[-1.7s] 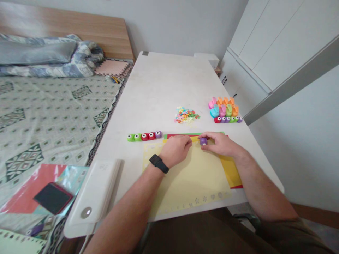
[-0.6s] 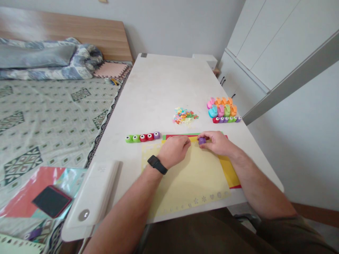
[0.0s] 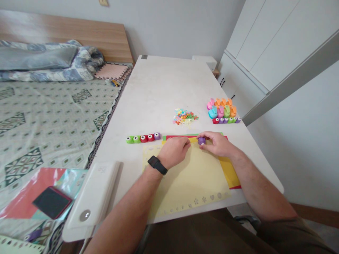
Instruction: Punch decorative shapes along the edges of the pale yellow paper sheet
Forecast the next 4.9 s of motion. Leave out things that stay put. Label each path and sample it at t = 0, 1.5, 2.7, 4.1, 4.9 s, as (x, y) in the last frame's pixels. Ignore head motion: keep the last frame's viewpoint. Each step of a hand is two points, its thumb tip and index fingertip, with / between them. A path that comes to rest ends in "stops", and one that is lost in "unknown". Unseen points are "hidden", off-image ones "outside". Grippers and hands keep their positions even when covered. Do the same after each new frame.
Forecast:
small purple craft punch: (202, 141) (206, 141) (206, 142) (208, 128) (208, 119)
right hand: (202, 147)/(197, 139) (206, 146)/(201, 139) (205, 147)/(201, 141) (210, 126)/(205, 126) (213, 111)/(202, 120)

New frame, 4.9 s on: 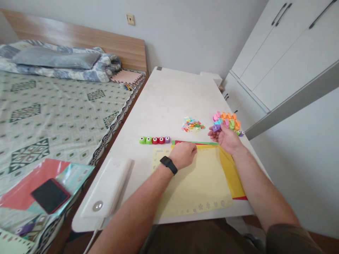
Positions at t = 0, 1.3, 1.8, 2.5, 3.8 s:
small purple craft punch: (216, 128) (204, 130) (206, 127) (206, 128) (203, 128)
right hand: (221, 122)/(210, 130) (204, 133)/(200, 126) (206, 130)/(205, 125) (208, 126)/(205, 128) (200, 126)/(204, 127)

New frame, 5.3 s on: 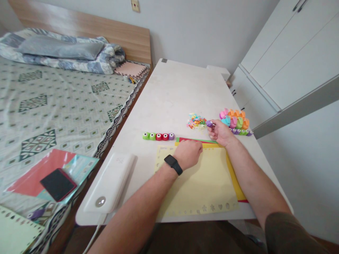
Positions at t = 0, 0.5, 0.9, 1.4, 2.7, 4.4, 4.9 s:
small purple craft punch: (210, 124) (210, 125) (212, 122) (232, 121) (232, 136) stops
right hand: (211, 121)/(210, 125) (210, 122)/(210, 125) (214, 117)/(213, 122) (230, 123)/(230, 119) (228, 137)/(231, 133) (157, 137)/(158, 128) (145, 139)/(147, 134)

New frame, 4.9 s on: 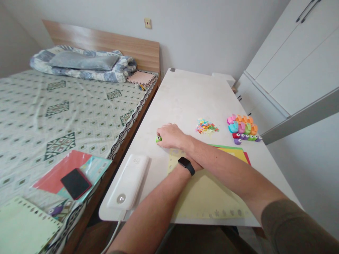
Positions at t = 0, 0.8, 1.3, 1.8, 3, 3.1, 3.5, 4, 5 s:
small green craft punch: (159, 140) (222, 131) (227, 147) (227, 150) stops
right hand: (159, 142)/(160, 137) (221, 134)/(224, 129) (228, 152)/(225, 142) (229, 155)/(225, 146) (228, 159)/(223, 150) stops

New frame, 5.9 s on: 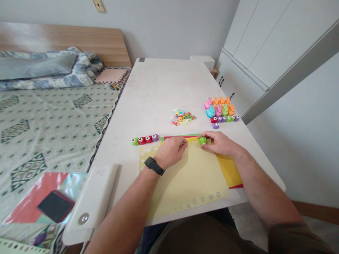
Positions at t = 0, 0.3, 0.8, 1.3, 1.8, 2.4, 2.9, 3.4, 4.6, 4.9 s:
left hand: (186, 144)/(186, 147) (186, 145)/(186, 147) (186, 145)/(186, 148) (186, 145)/(187, 148) (189, 146)/(187, 144) (209, 153)/(201, 142) (208, 151)/(202, 142) (208, 150)/(201, 142) (209, 151)/(203, 142) (201, 149)/(196, 139)

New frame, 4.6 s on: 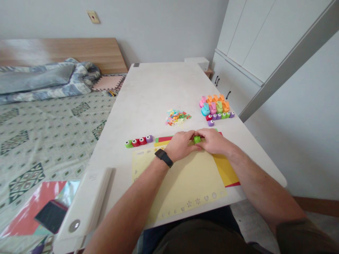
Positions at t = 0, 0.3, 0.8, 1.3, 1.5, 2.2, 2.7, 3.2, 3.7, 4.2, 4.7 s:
small green craft punch: (197, 140) (197, 140) (197, 137) (198, 137) (198, 138) (198, 138) (200, 130) (201, 124) (190, 121) (189, 121) (191, 118)
left hand: (203, 148)/(198, 140) (196, 147)/(191, 138) (185, 141)/(186, 142) stops
right hand: (198, 145)/(193, 141) (196, 146)/(192, 139) (197, 142)/(193, 135) (198, 143)/(194, 135) (198, 143)/(193, 135) (198, 144)/(193, 136) (198, 134)/(197, 128) (204, 120)/(198, 125) (189, 118)/(188, 122) (187, 119)/(187, 121) (190, 117)/(190, 117)

